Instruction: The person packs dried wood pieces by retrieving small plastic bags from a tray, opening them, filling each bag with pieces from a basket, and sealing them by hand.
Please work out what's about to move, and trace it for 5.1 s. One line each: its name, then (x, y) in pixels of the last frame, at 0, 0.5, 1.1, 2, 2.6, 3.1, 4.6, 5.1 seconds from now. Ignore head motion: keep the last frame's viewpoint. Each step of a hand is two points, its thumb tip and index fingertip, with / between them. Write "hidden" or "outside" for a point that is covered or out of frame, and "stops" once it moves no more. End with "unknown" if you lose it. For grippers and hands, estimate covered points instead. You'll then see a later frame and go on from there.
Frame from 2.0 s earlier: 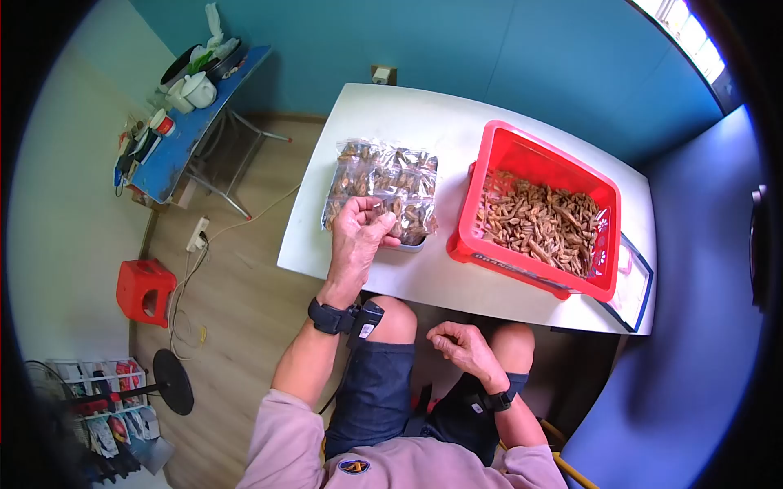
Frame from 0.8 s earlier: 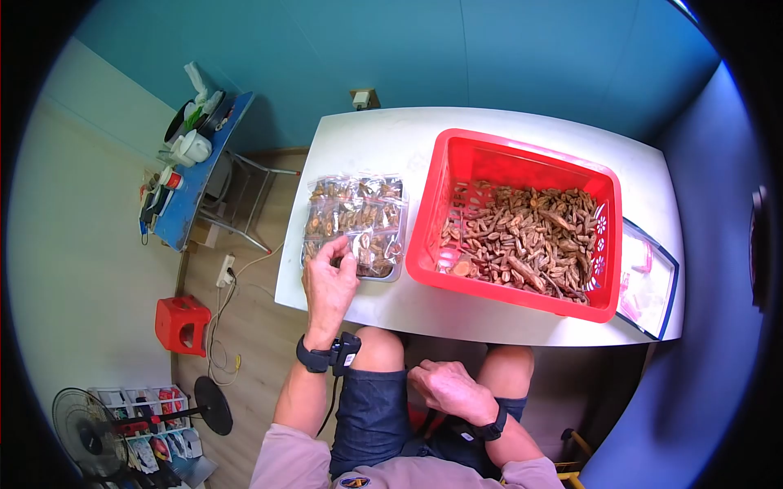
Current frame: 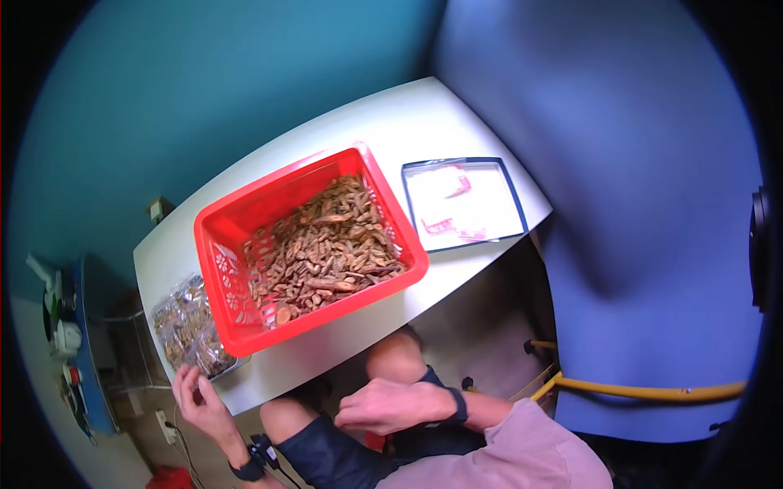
small clear zip bag: hidden hidden (481, 223) (498, 227) (446, 471) outside (372, 469) (396, 480)
left hand: (200, 379)/(195, 369) (285, 427)/(286, 421) (285, 415)/(288, 409) (288, 415)/(290, 409) (425, 481)/(421, 470) outside (381, 477)/(383, 475) (402, 485)/(385, 473)
right hand: (354, 429)/(350, 420) (516, 227)/(510, 219) (491, 226)/(486, 224) (520, 227)/(520, 227) (454, 464)/(465, 453) outside (389, 472)/(388, 467) (406, 469)/(418, 467)

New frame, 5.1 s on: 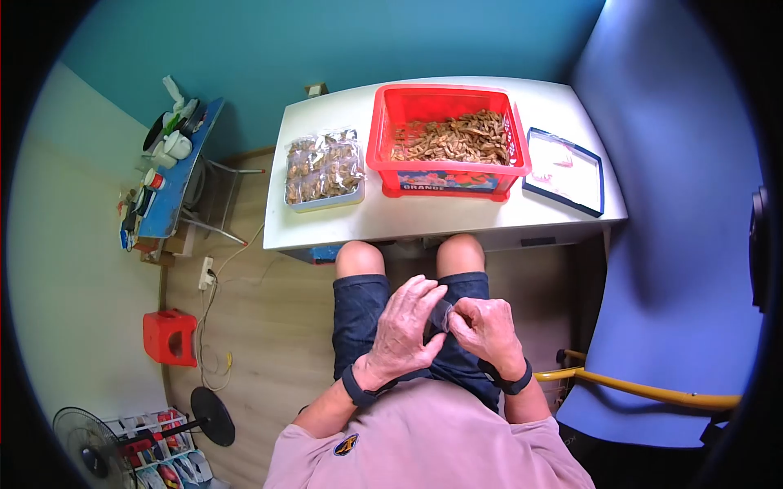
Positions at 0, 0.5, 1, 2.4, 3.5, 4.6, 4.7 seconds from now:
small clear zip bag: (440, 317) (439, 323) (433, 274) (403, 143) (405, 142) (422, 136) (418, 137)
thick dried wood piece: hidden hidden hidden (467, 129) (444, 119) (481, 116) (482, 120)
left hand: (440, 330)/(443, 291) (449, 333)/(450, 308) (446, 285)/(444, 260) (421, 152)/(409, 131) (420, 151)/(411, 133) (437, 146)/(432, 132) (432, 146)/(428, 132)
right hand: (454, 311)/(463, 317) (451, 315)/(459, 319) (454, 262)/(461, 263) (479, 135)/(484, 127) (453, 119)/(452, 120) (482, 106)/(479, 122) (479, 110)/(476, 124)

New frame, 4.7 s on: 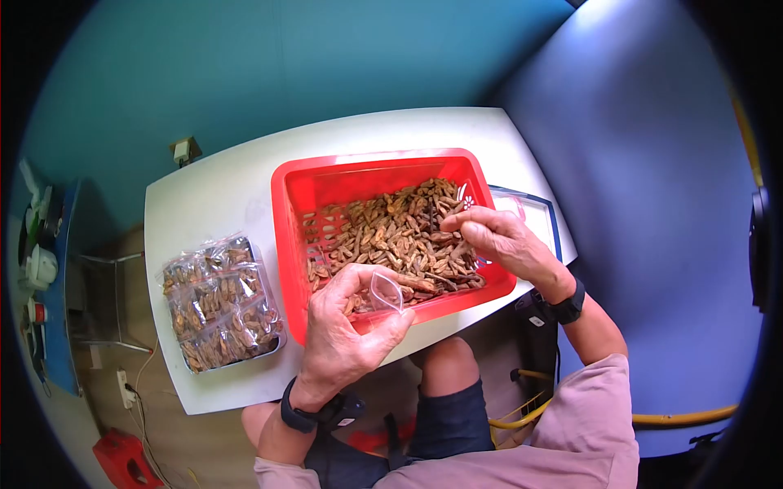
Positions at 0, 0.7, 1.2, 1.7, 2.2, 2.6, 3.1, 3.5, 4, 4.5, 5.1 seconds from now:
thick dried wood piece: (462, 232) (460, 253) (474, 239) (429, 270) (395, 288) (372, 300) hidden hidden hidden hidden hidden
short dried wood piece: hidden hidden hidden hidden hidden hidden hidden (444, 227) (448, 241) (407, 283) (393, 288)
right hand: (462, 221)/(449, 233) (464, 248)/(451, 240) (467, 211)/(463, 221) (450, 264)/(443, 239) (405, 296)/(399, 276) (438, 256)/(433, 243) (455, 241)/(455, 237) (448, 238)/(457, 231) (457, 243)/(451, 239) (406, 301)/(406, 279) (410, 302)/(402, 285)

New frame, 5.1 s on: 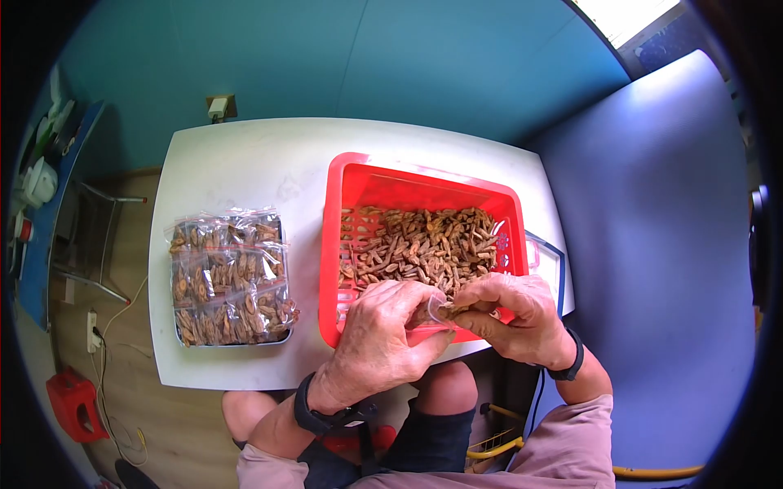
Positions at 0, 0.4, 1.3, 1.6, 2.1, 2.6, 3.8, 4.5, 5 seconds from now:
small clear zip bag: (429, 311) (434, 314) (431, 315) (430, 315) (441, 333) (422, 386) (429, 345) (393, 306) (391, 301)
left hand: (446, 334)/(441, 299) (447, 333)/(442, 299) (426, 326)/(443, 275) (422, 323)/(440, 270) (433, 346)/(449, 288) (430, 393)/(446, 367) (438, 351)/(441, 341) (414, 321)/(411, 304) (412, 318)/(405, 291)
right hand: (459, 325)/(459, 307) (469, 320)/(465, 311) (458, 324)/(463, 308) (450, 329)/(461, 315) (467, 346)/(481, 341) (449, 405)/(464, 396) (452, 352)/(466, 346) (487, 295)/(479, 290) (468, 312)/(475, 303)

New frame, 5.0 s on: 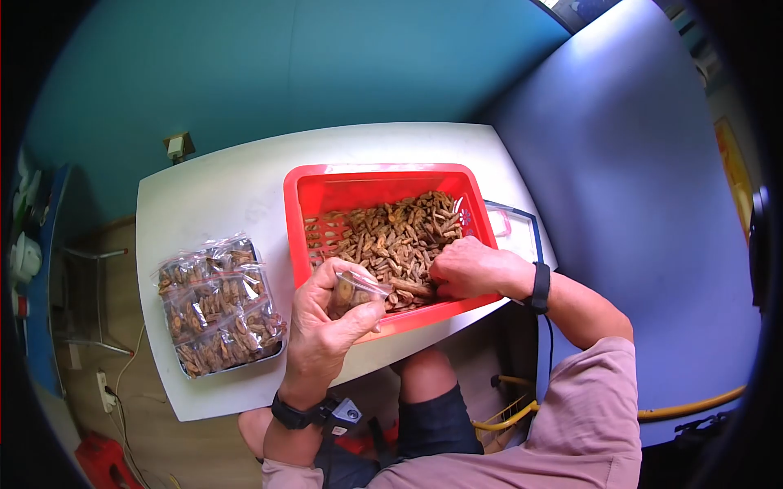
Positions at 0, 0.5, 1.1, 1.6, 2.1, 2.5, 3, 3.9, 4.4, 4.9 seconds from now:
small clear zip bag: (357, 293) (358, 292) (360, 294) (365, 297) (375, 306) stops
thin dark wood piece: hidden hidden hidden (442, 221) (406, 258) (399, 267) (391, 284) (387, 308) hidden hidden
left hand: (379, 306)/(368, 282) (380, 304)/(367, 281) (382, 304)/(371, 281) (387, 304)/(378, 283) (361, 276)/(383, 285) (362, 276)/(383, 285) (362, 275)/(385, 287) (365, 274)/(387, 290) (365, 275)/(381, 292) (361, 274)/(376, 290)
right hand: (444, 291)/(449, 281) (442, 229)/(445, 228) (427, 227)/(429, 221) (444, 222)/(443, 216) (420, 243)/(416, 233) (416, 254)/(411, 246) (411, 270)/(406, 262) (402, 287)/(397, 284) (394, 292)/(386, 282) (383, 301)/(383, 288)

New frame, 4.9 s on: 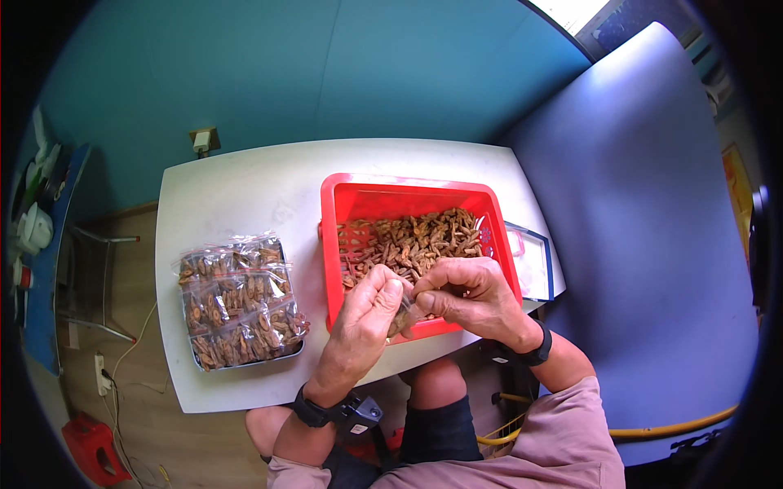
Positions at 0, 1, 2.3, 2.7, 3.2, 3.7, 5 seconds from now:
small clear zip bag: (406, 313) (400, 310) (407, 302) stops
small dried wood piece: hidden hidden hidden hidden (462, 252) (441, 292) (417, 301)
left hand: (397, 279)/(408, 296) (395, 279)/(402, 262) (402, 301)/(401, 273) (401, 296)/(398, 267) (403, 295)/(402, 268) (406, 300)/(409, 270) (407, 301)/(411, 272)
right hand: (416, 306)/(416, 293) (404, 317)/(417, 312) (485, 249)/(482, 245) (474, 247)/(474, 242) (470, 254)/(476, 248) (451, 294)/(456, 284) (428, 304)/(433, 297)

